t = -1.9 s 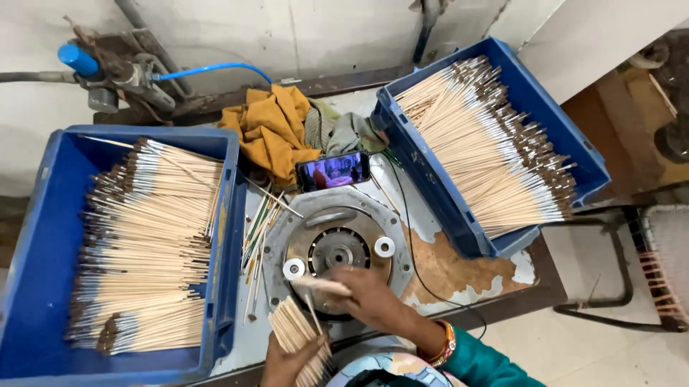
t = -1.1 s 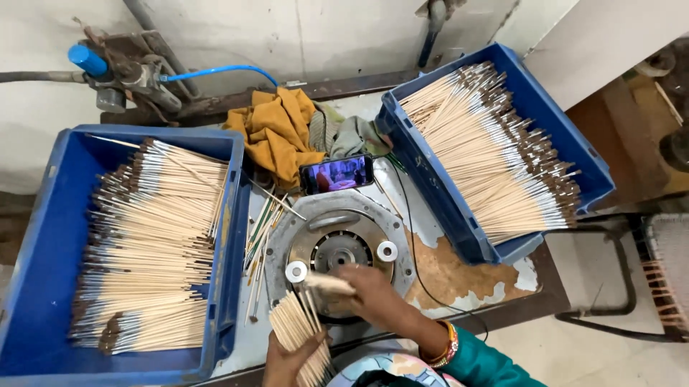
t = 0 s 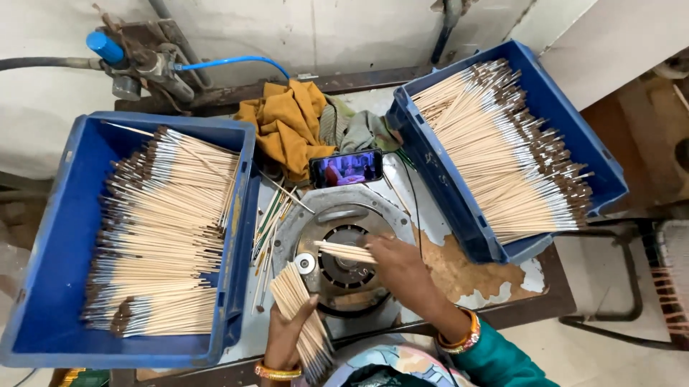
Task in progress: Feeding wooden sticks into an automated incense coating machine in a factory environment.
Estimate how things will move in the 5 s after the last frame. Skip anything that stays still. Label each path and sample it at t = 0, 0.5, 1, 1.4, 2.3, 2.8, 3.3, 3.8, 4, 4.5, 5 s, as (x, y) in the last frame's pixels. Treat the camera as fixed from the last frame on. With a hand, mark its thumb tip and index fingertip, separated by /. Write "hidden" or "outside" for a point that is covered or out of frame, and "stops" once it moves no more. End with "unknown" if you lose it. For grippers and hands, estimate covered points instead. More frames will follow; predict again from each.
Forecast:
large bundle of wooden brush sticks: (301, 320) (306, 334) (301, 332) (313, 327) (305, 327) (292, 338) (306, 330) (295, 342) (303, 328) (295, 336) (297, 327)
small bunch of wooden brush sticks: (351, 253) (337, 281) (337, 259) (328, 308) (347, 263) (343, 263) (334, 310) (336, 262) (331, 287) (335, 254) (382, 259)
left hand: (316, 308)/(312, 299) (321, 325)/(315, 309) (304, 318)/(304, 311) (326, 322)/(321, 303) (318, 317)/(312, 299) (298, 317)/(296, 307) (319, 331)/(316, 312) (302, 324)/(300, 314) (320, 327)/(315, 308) (304, 323)/(302, 315) (313, 315)/(311, 303)
right hand: (369, 263)/(362, 254) (335, 291)/(334, 280) (362, 262)/(352, 250) (346, 310)/(345, 302) (356, 285)/(349, 275) (355, 267)/(347, 255) (350, 314)/(337, 303) (350, 264)/(342, 249) (337, 294)/(333, 284) (352, 263)/(346, 246) (355, 278)/(352, 271)

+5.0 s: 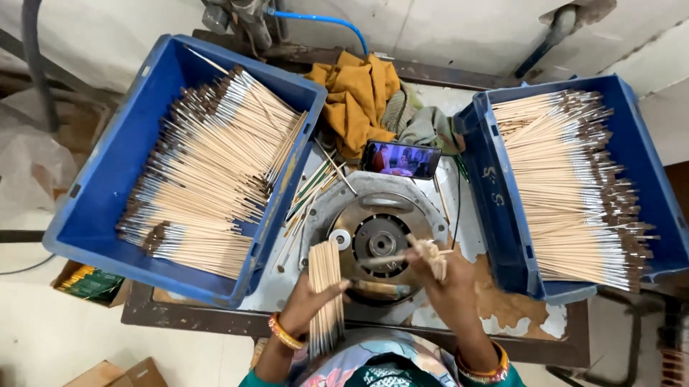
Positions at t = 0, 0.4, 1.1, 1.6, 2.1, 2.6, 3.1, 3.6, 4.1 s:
large bundle of wooden brush sticks: (326, 296) (320, 309) (323, 305) (323, 292) (328, 308) (324, 305) (334, 302) stops
small bunch of wooden brush sticks: (432, 257) (378, 245) (375, 243) (417, 250) (379, 271) (379, 247) (404, 276) (382, 246) (385, 249)
left hand: (345, 290)/(344, 277) (331, 296)/(328, 283) (330, 290)/(332, 282) (344, 288)/(342, 278) (344, 305)/(340, 286) (334, 293)/(333, 284) (355, 297)/(354, 281) (338, 297)/(338, 289) (340, 291)/(338, 279)
right hand: (399, 268)/(398, 260) (393, 256)/(389, 239) (395, 253)/(392, 232) (409, 266)/(408, 254) (389, 280)/(383, 258) (399, 259)/(397, 243) (394, 293)/(390, 280) (394, 262)/(389, 240) (408, 260)/(402, 240)

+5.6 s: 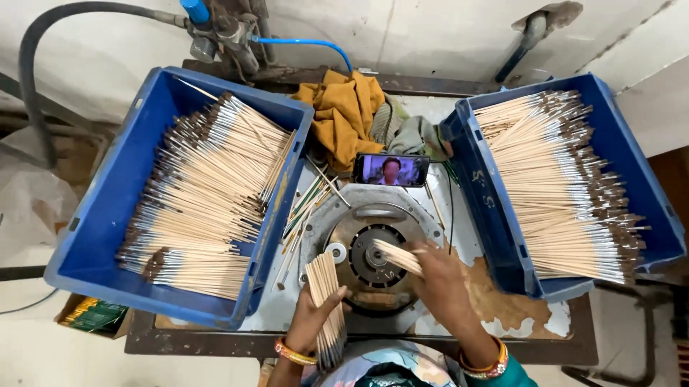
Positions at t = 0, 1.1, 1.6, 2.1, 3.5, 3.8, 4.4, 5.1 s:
large bundle of wooden brush sticks: (326, 306) (324, 324) (326, 314) (328, 315) (328, 320) (335, 313) (344, 318) (328, 313)
small bunch of wooden brush sticks: (402, 258) (369, 261) (386, 256) (363, 285) (372, 261) (399, 271) (395, 279) (415, 289)
single wooden stick: hidden hidden hidden hidden hidden (393, 272) (389, 275) (388, 320)
left hand: (344, 298)/(342, 289) (334, 312)/(333, 302) (342, 305)/(340, 294) (346, 316)/(343, 300) (342, 313)/(338, 300) (349, 313)/(346, 300) (363, 327)/(354, 305) (342, 312)/(337, 282)
right hand: (402, 276)/(395, 260) (389, 271)/(382, 254) (397, 274)/(394, 260) (374, 291)/(367, 269) (392, 270)/(385, 245) (382, 279)/(384, 282) (376, 288)/(385, 295) (398, 294)/(397, 297)

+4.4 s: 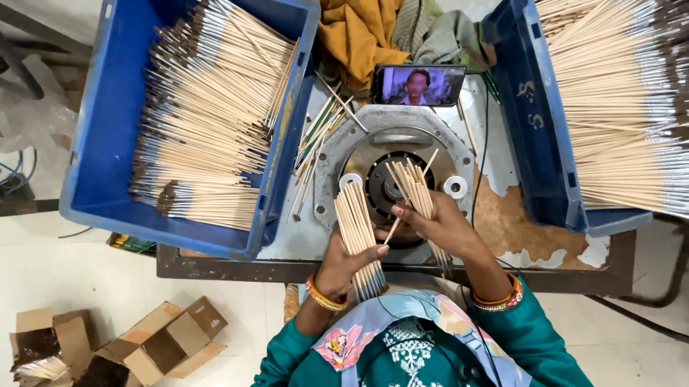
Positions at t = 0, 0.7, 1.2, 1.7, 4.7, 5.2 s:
large bundle of wooden brush sticks: (361, 241) (344, 236) (343, 241) (338, 242) (152, 156) (125, 149)
small bunch of wooden brush sticks: (419, 201) (440, 212) (573, 109) hidden hidden hidden
single wooden stick: (411, 197) (408, 242) (467, 248) (467, 248) hidden hidden
left hand: (381, 250)/(372, 228) (359, 235)/(354, 204) (353, 226)/(354, 221) (346, 224)/(345, 218) (181, 164)/(178, 126) (132, 125)/(92, 108)
right hand: (396, 211)/(407, 218) (421, 217)/(420, 220) (559, 135)/(558, 103) (610, 131)/(611, 91) unknown

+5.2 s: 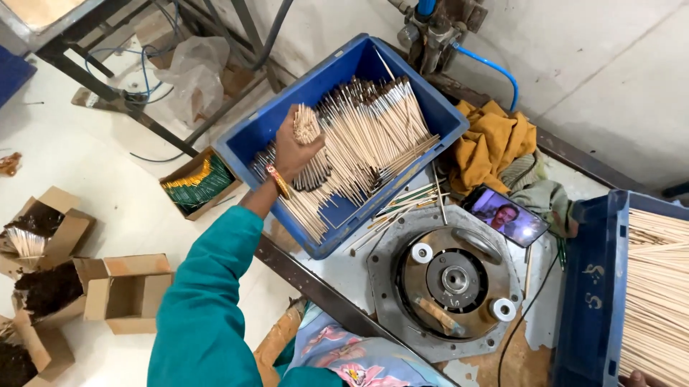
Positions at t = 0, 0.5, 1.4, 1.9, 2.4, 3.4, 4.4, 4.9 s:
large bundle of wooden brush sticks: (307, 145) (320, 151) hidden hidden (405, 278) (378, 295) (405, 291) (380, 296)
small bunch of wooden brush sticks: hidden hidden hidden hidden hidden (499, 272) (430, 286) (460, 264)

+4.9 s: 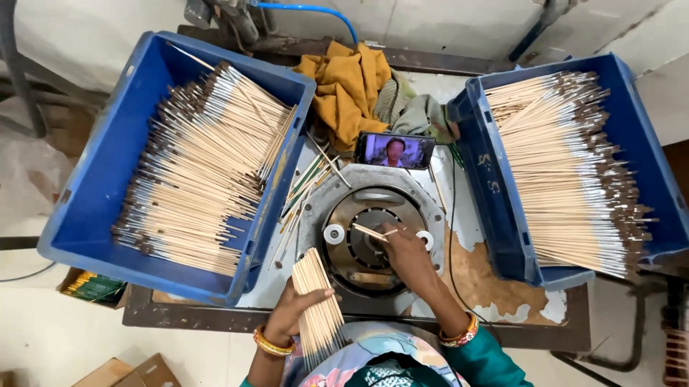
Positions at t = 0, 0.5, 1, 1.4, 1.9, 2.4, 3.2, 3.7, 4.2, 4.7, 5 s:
large bundle of wooden brush sticks: (318, 306) (319, 285) (323, 302) (321, 306) (332, 292) (319, 301) (318, 304) (326, 295) (325, 306) (324, 295) (316, 310)
small bunch of wooden brush sticks: (372, 233) (416, 233) (386, 254) (381, 237) (349, 278) (371, 232) (371, 236) (413, 241) (381, 256) (424, 257) (375, 237)
left hand: (329, 292)/(322, 269) (330, 270)/(326, 259) (340, 289)/(334, 269) (329, 278)/(326, 268) (353, 298)/(349, 265) (326, 284)/(323, 271) (328, 289)/(323, 271) (340, 284)/(338, 269) (340, 291)/(337, 276) (337, 282)/(334, 261) (324, 293)/(321, 275)
right hand: (388, 243)/(385, 226) (410, 252)/(405, 239) (380, 260)/(378, 260) (403, 247)/(398, 231) (376, 278)/(371, 262) (392, 243)/(385, 225) (390, 244)/(385, 227) (403, 261)/(399, 247) (384, 262)/(375, 248) (407, 275)/(402, 262) (393, 248)/(389, 230)

